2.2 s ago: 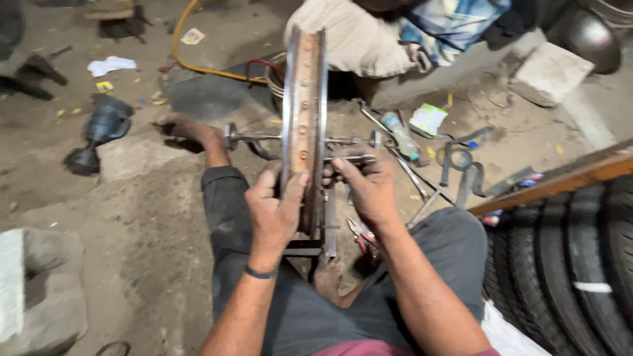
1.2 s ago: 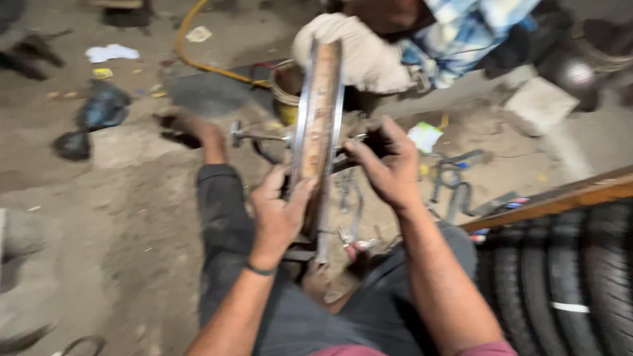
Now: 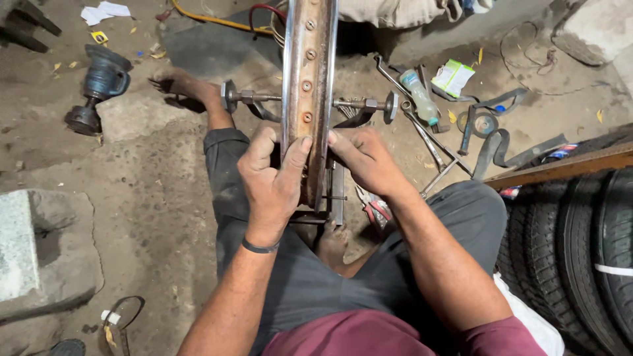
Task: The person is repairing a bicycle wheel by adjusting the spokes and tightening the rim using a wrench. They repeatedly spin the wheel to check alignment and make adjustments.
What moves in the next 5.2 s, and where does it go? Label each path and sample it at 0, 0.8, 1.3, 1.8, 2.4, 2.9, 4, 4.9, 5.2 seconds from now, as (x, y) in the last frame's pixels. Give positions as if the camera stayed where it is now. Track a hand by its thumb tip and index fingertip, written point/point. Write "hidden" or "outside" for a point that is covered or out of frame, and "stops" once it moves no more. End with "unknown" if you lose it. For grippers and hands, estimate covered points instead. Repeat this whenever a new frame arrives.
spoked metal wheel with rusty rim: (308, 91) (310, 108) (308, 101) (301, 88) (305, 82) (304, 100) (313, 106) (308, 131) (308, 154)
small flat metal spoke wrench: hidden hidden hidden (347, 97) (341, 153) (347, 114) hidden (401, 152) (348, 195)
left hand: (305, 140)/(297, 150) (310, 133)/(301, 117) (306, 142)/(307, 130) (308, 142)/(308, 117) (309, 126)/(312, 124) (304, 141)/(310, 129) (299, 48)/(311, 19) (251, 218)/(252, 210) (251, 220)/(253, 212)
right hand: (329, 135)/(334, 157) (339, 134)/(346, 133) (326, 146)/(326, 139) (351, 64)/(350, 89) (321, 171)/(352, 175) (345, 102)/(347, 105) (388, 86)/(402, 76) (387, 151)/(391, 154) (337, 204)/(343, 190)

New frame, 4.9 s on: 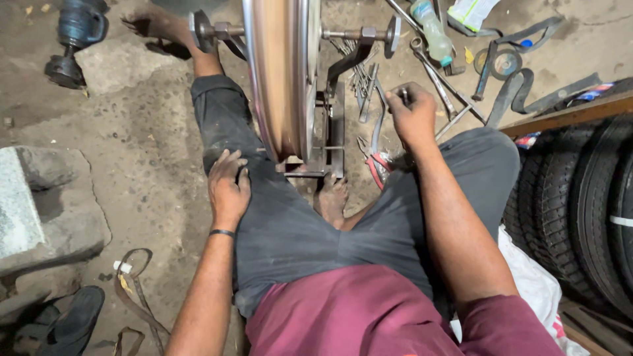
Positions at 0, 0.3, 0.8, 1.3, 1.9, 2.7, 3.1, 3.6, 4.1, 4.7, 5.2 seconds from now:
spoked metal wheel with rusty rim: (282, 64) (283, 94) (283, 94) (283, 94) (283, 94) (275, 83) (276, 84) (277, 86) (278, 69) stops
small flat metal spoke wrench: (404, 95) (343, 144) (341, 147) (334, 153) (329, 155) stops
left hand: (244, 171)/(244, 162) (243, 172)/(245, 164) (239, 167)/(238, 157) (261, 167)/(267, 154) (277, 182)/(268, 161) (288, 168)/(283, 157) (288, 168)/(284, 157) (286, 170)/(282, 162) (282, 162)/(274, 146) (285, 153)/(249, 121) (284, 157)/(251, 128)
right hand: (387, 95)/(392, 97) (330, 154)/(337, 139) (333, 153)/(336, 141) (329, 157)/(334, 135) (328, 161)/(331, 139) (336, 167)/(336, 147) stops

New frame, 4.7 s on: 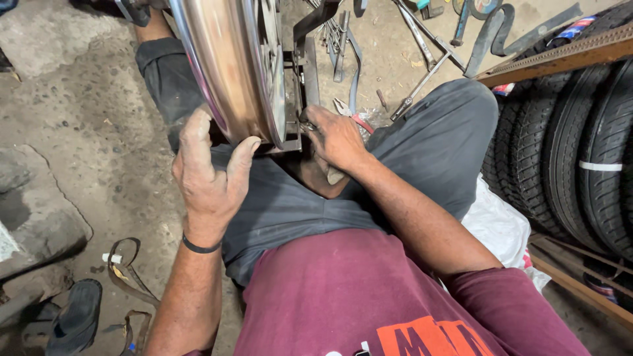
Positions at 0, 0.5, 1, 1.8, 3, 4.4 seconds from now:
spoked metal wheel with rusty rim: (231, 61) (231, 60) (228, 47) (229, 53) (231, 61) (228, 73)
left hand: (254, 137)/(208, 109) (254, 142)/(212, 115) (254, 141)/(218, 118) (256, 144)/(220, 123) (261, 147)/(249, 137) (248, 126)/(197, 83)

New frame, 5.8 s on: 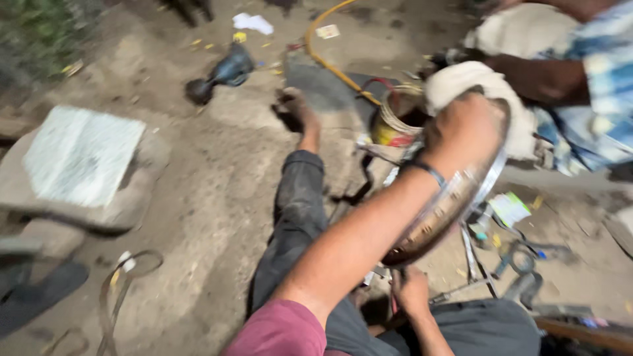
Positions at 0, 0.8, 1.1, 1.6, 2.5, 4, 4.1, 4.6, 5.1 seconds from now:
spoked metal wheel with rusty rim: (450, 183) (392, 175) (394, 174) (401, 177) (409, 180) (400, 176) (403, 175) (373, 215) (375, 209)
left hand: (494, 113)/(480, 116) (323, 242)/(330, 229) (328, 266)/(330, 242) (345, 271)/(349, 250) (344, 267)/(353, 246) (348, 270)/(350, 250) (352, 270)/(354, 253) (351, 274)/(354, 259) (353, 268)/(356, 263)
right hand: (390, 266)/(398, 267) (371, 277)/(380, 259) (371, 278)/(379, 259) (374, 277)/(383, 258) (379, 276)/(387, 259) (376, 275)/(385, 257) (375, 276)/(386, 257) (374, 283)/(383, 266) (373, 284)/(382, 266)

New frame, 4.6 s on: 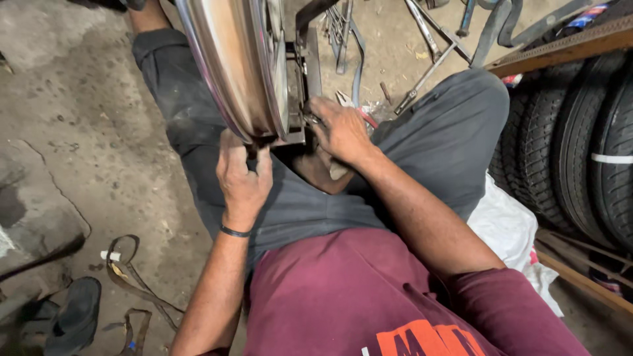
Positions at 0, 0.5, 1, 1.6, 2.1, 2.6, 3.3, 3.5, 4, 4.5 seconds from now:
spoked metal wheel with rusty rim: (237, 59) (236, 48) (231, 42) (234, 48) (230, 45) (227, 42) (221, 11) outside outside outside
small flat metal spoke wrench: (312, 120) (312, 119) (310, 119) (311, 119) (310, 118) (308, 119) (336, 96) (346, 87) (328, 63) (319, 20)
left hand: (264, 146)/(251, 130) (262, 137)/(261, 130) (237, 113)/(169, 61) (237, 117)/(217, 118) (259, 146)/(243, 131) (243, 138)/(236, 138) (263, 130)/(263, 121) (264, 122)/(269, 110) (244, 69)/(236, 52) (249, 30)/(262, 25)
right hand: (314, 127)/(312, 103) (315, 128)/(313, 103) (312, 126)/(311, 103) (313, 128)/(311, 103) (312, 126)/(310, 103) (312, 130)/(309, 105) (335, 100)/(342, 88) (335, 89)/(337, 90) (347, 52)/(345, 49) (327, 7)/(331, 3)

